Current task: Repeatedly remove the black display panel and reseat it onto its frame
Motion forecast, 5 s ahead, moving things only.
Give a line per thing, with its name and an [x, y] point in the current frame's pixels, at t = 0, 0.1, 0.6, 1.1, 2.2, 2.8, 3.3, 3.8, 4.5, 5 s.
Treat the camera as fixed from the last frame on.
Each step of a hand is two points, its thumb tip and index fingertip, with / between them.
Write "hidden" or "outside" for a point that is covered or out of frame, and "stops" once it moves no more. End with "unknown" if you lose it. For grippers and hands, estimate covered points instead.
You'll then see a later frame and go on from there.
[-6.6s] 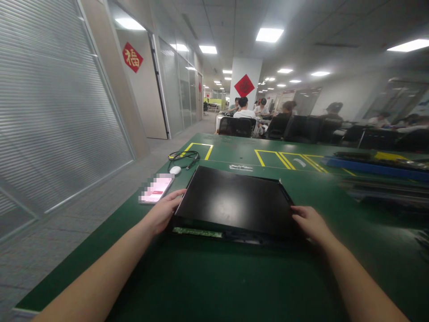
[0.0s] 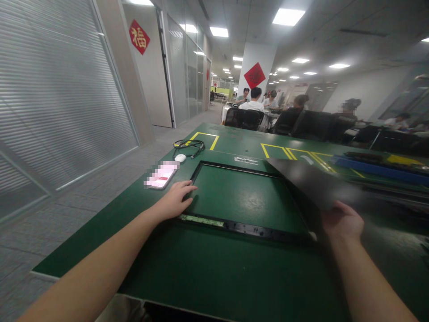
black display panel: [314, 183] [311, 182] [278, 181] [253, 184] [238, 182] [240, 184] [241, 185] stops
left hand: [193, 199]/[197, 189] [194, 198]/[198, 188] [194, 182]/[195, 172] [187, 181]/[192, 172] [184, 182]/[190, 171] [191, 185]/[197, 172] [194, 187]/[199, 172] [195, 188]/[200, 176] stops
right hand: [334, 203]/[336, 196] [335, 203]/[336, 194] [334, 203]/[332, 197] [318, 203]/[319, 199] [303, 206]/[300, 201] [304, 206]/[301, 204] [306, 206]/[303, 204] [306, 207]/[303, 204] [303, 208]/[300, 205] [302, 208]/[299, 207]

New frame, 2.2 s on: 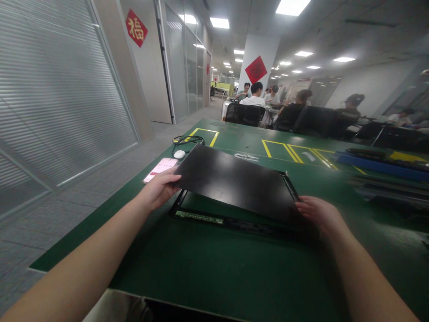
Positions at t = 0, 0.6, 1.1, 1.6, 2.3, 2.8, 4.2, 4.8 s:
black display panel: [237, 179] [240, 180] [241, 181] [242, 183] [241, 184] stops
left hand: [182, 178]/[188, 167] [189, 182]/[196, 168] [192, 184]/[198, 168] [193, 185]/[199, 172] [194, 186]/[199, 173] stops

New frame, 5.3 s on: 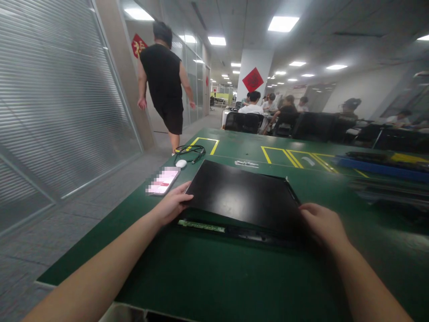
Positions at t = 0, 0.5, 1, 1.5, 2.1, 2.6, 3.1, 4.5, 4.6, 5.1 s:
left hand: [195, 197]/[199, 180] [196, 191]/[198, 180] [196, 200]/[194, 191] [196, 203]/[195, 194] [199, 210]/[198, 194] [191, 218]/[199, 199] [189, 217]/[199, 201] [188, 200]/[191, 198] stops

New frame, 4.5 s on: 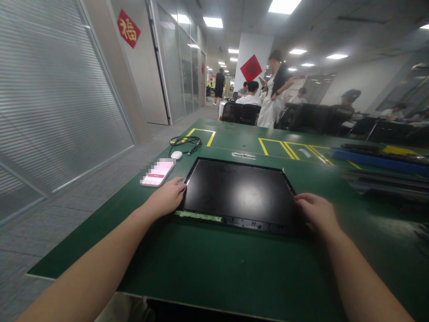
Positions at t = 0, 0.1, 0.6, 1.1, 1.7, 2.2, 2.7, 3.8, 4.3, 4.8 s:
left hand: [184, 191]/[188, 190] [183, 191]/[188, 189] [181, 192]/[190, 189] [182, 192]/[190, 188] [182, 190]/[185, 187] [182, 184]/[190, 179] [184, 183]/[185, 175] [191, 191]/[193, 183] [192, 187]/[190, 190] unknown

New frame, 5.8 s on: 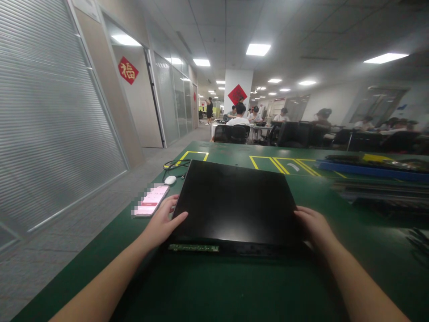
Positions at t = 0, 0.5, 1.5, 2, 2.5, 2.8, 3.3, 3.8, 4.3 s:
black display panel: [237, 201] [240, 201] [291, 199] [315, 198] stops
left hand: [188, 212]/[185, 205] [190, 211]/[188, 204] [189, 229]/[191, 213] [190, 229]/[191, 214] [190, 229]/[191, 215] [190, 229]/[192, 215] [190, 229]/[191, 215] [190, 230]/[191, 214] [187, 225]/[187, 214]
right hand: [295, 211]/[292, 207] [303, 207]/[296, 206] unknown

